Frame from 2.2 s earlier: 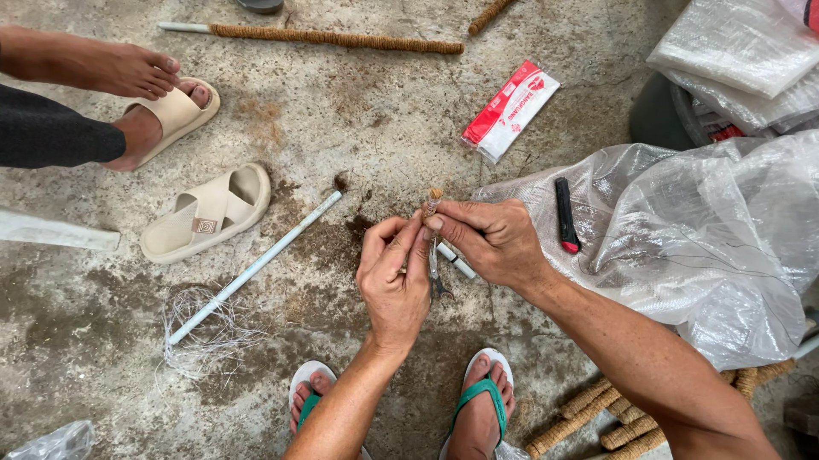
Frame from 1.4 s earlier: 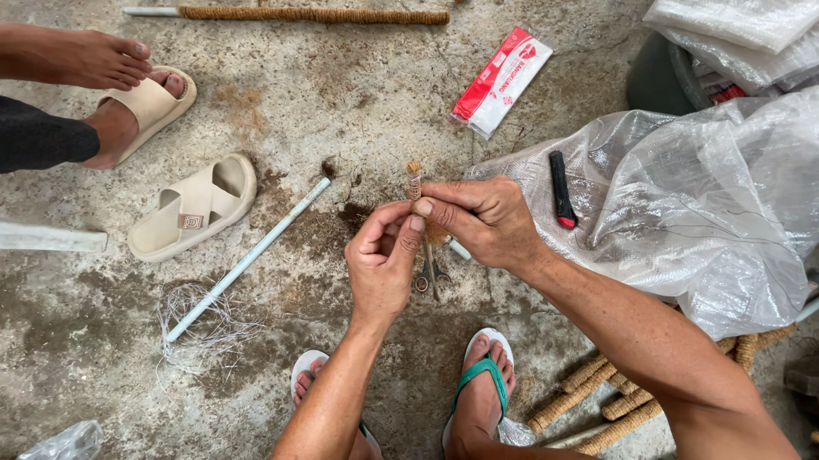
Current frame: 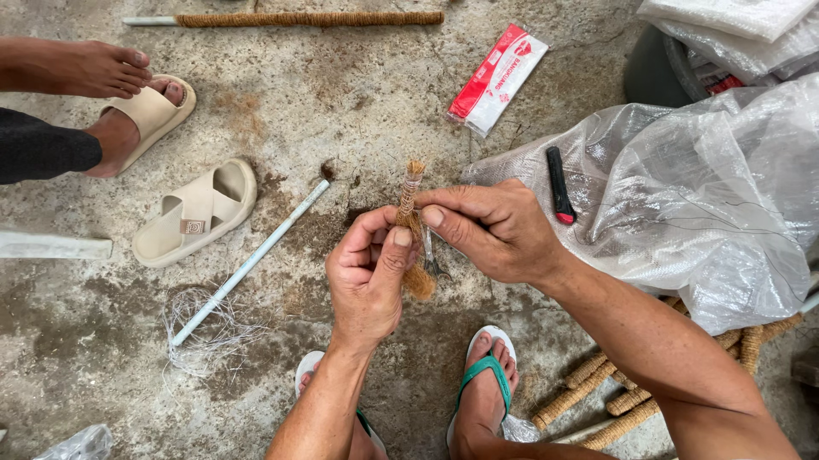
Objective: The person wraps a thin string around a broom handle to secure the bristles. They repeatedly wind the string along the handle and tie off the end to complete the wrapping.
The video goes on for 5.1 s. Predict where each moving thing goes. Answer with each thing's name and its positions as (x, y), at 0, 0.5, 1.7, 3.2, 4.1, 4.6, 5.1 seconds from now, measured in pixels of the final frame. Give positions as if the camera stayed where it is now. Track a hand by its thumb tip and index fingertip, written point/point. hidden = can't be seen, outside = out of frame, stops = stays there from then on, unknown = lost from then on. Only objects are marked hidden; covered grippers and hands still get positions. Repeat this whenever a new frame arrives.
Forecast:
stick wrapped in coconut fiber: (408, 215) (424, 230) (417, 227) (383, 197) (392, 259) (399, 258) (400, 256)
thin white string: (417, 211) (432, 227) (422, 226) (400, 208) hidden hidden hidden
left hand: (403, 235)/(406, 214) (411, 247)/(424, 226) (404, 236)/(410, 234) (380, 208)/(378, 201) (439, 256)/(429, 250) (445, 254)/(440, 242) (445, 251)/(439, 239)
right hand: (431, 218)/(420, 202) (450, 237)/(437, 220) (425, 242)/(429, 220) (427, 232)/(414, 214) (447, 220)/(443, 218) (458, 228)/(455, 215) (450, 227)/(449, 218)

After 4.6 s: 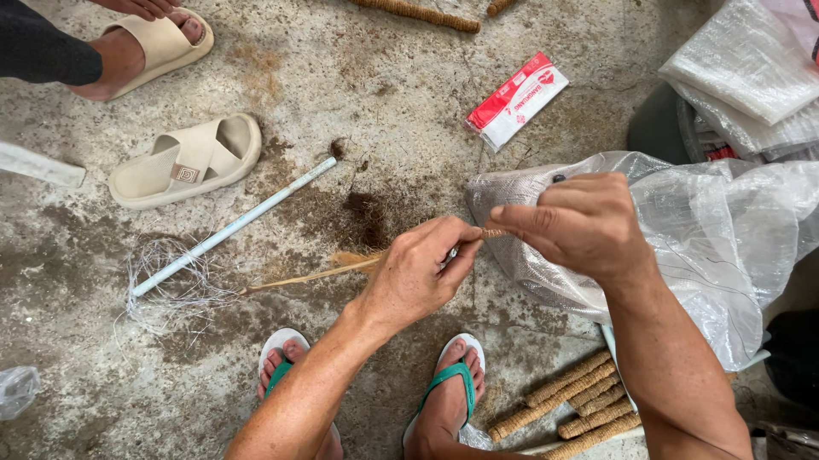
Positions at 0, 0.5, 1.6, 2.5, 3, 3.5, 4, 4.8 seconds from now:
stick wrapped in coconut fiber: (429, 248) (430, 246) (414, 208) (440, 240) (430, 212) (424, 212) (435, 235) (442, 230)
thin white string: hidden hidden (431, 221) (468, 221) (451, 214) (441, 223) hidden hidden
left hand: (474, 251)/(473, 239) (476, 248)/(473, 235) (426, 208)/(419, 201) (461, 249)/(458, 245) (438, 220)/(432, 217) (439, 213)/(432, 206) (455, 241)/(444, 239) (452, 236)/(441, 229)
right hand: (496, 228)/(497, 215) (493, 225)/(498, 216) (445, 252)/(444, 238) (478, 209)/(472, 200) (465, 224)/(461, 223) (463, 261)/(454, 232) (483, 251)/(465, 227) (469, 233)/(457, 224)

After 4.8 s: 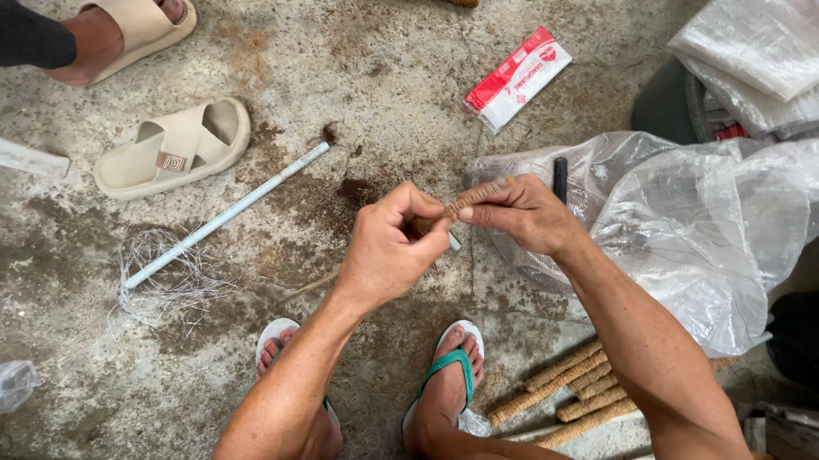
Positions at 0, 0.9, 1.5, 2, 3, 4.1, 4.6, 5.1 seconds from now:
stick wrapped in coconut fiber: (438, 217) (433, 237) (418, 194) (415, 204) (439, 210) (463, 207) stops
left hand: (449, 224)/(437, 217) (454, 249)/(453, 241) (424, 197)/(418, 197) (426, 206)/(420, 201) (452, 224)/(432, 214) (445, 206)/(459, 200) (454, 220)/(469, 200) (460, 225)/(477, 220)
right hand: (466, 219)/(453, 209) (473, 219)/(473, 219) (444, 222)/(435, 208) (468, 244)/(446, 214) (475, 204)/(457, 193) (480, 208)/(478, 195) stops

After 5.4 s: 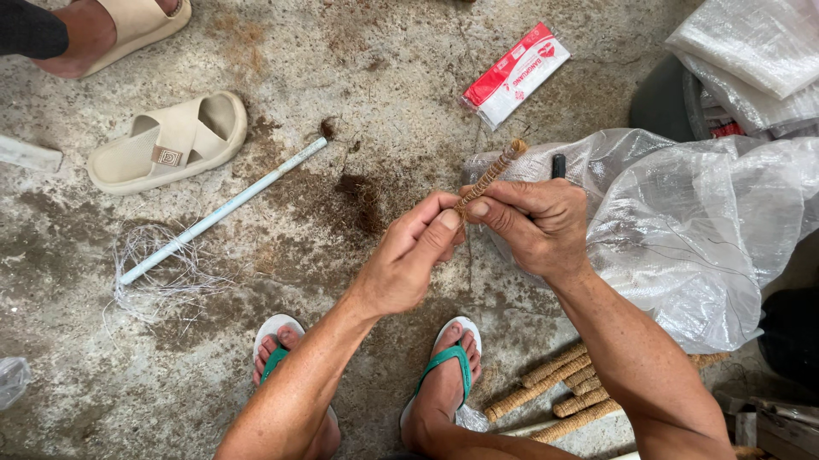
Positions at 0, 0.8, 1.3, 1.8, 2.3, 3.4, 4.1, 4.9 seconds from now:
stick wrapped in coconut fiber: (466, 202) (465, 201) (458, 199) (421, 175) (436, 217) (445, 227) (417, 205) (425, 200)
thin white string: hidden hidden (465, 200) (443, 192) hidden (478, 205) (449, 215) (447, 222)
left hand: (452, 218)/(474, 215) (462, 217)/(480, 199) (452, 215)/(466, 221) (427, 185)/(435, 189) (458, 224)/(460, 206) (472, 233)/(468, 222) (441, 205)/(436, 187) (439, 208)/(452, 163)
right hand: (477, 208)/(474, 193) (477, 207)/(473, 195) (477, 206)/(473, 192) (465, 229)/(457, 209) (476, 219)/(463, 211) (490, 198)/(486, 185) (479, 261)/(460, 234) (477, 261)/(460, 242)

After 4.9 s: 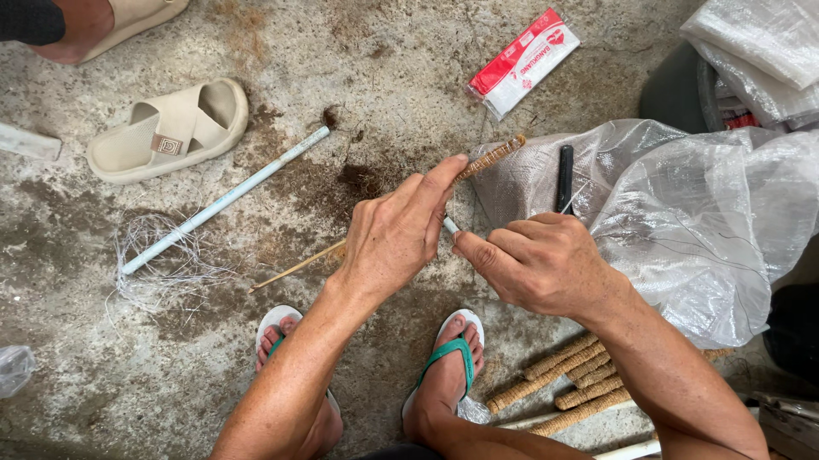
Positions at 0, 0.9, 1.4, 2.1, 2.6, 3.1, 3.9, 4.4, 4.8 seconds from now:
stick wrapped in coconut fiber: (429, 192) (434, 216) (452, 239) (425, 184) (435, 190) (436, 195) (437, 209) (451, 247) (425, 179)
thin white string: (450, 215) (473, 210) (486, 207) (460, 189) (462, 192) (470, 195) (466, 219) (489, 220) (456, 183)
left hand: (442, 200)/(457, 154) (461, 221)/(453, 208) (489, 246)/(467, 244) (435, 193)/(433, 189) (427, 192)/(417, 203) (450, 206)/(434, 206) (455, 209)/(457, 199) (484, 255)/(481, 251) (435, 191)/(427, 178)
right hand: (481, 255)/(464, 236) (484, 231)/(465, 213) (492, 172)/(487, 165) (484, 213)/(479, 201) (491, 206)/(483, 196) (496, 210)/(490, 195) (503, 263)/(478, 235) (501, 190)/(496, 186) (480, 205)/(483, 195)

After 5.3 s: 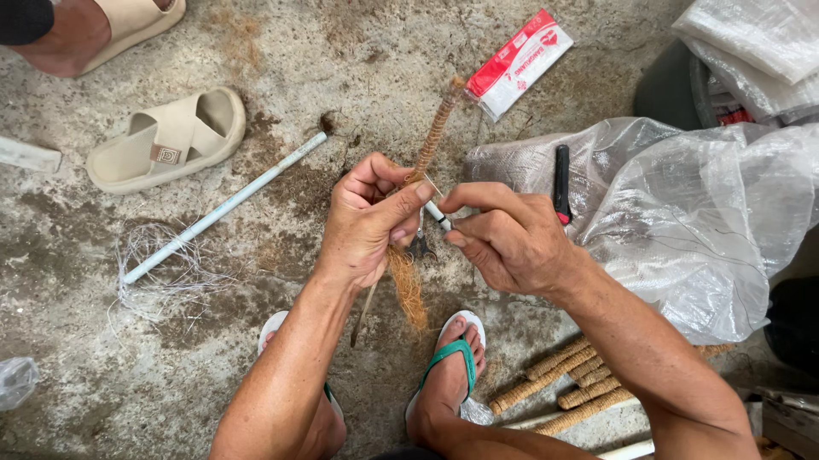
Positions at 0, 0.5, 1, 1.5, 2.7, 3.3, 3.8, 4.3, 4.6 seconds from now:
stick wrapped in coconut fiber: (415, 179) (413, 178) (413, 182) (432, 191) (424, 183) (418, 179) (424, 202) (446, 261) (453, 258)
thin white string: (434, 187) (429, 190) (434, 173) (444, 192) (444, 184) (444, 208) (445, 225) (482, 228) (487, 226)
left hand: (422, 188)/(406, 183) (420, 184)/(402, 184) (420, 188)/(408, 185) (429, 198)/(422, 198) (427, 186)/(422, 188) (425, 184)/(425, 166) (438, 200)/(432, 200) (480, 273)/(470, 272) (480, 265)/(475, 261)
right hand: (446, 235)/(465, 227) (454, 249)/(484, 255) (454, 186)/(444, 168) (448, 195)/(476, 217) (458, 209)/(458, 187) (437, 254)/(438, 251) (427, 308)/(430, 284) (452, 176)/(443, 188) (463, 157)/(453, 176)

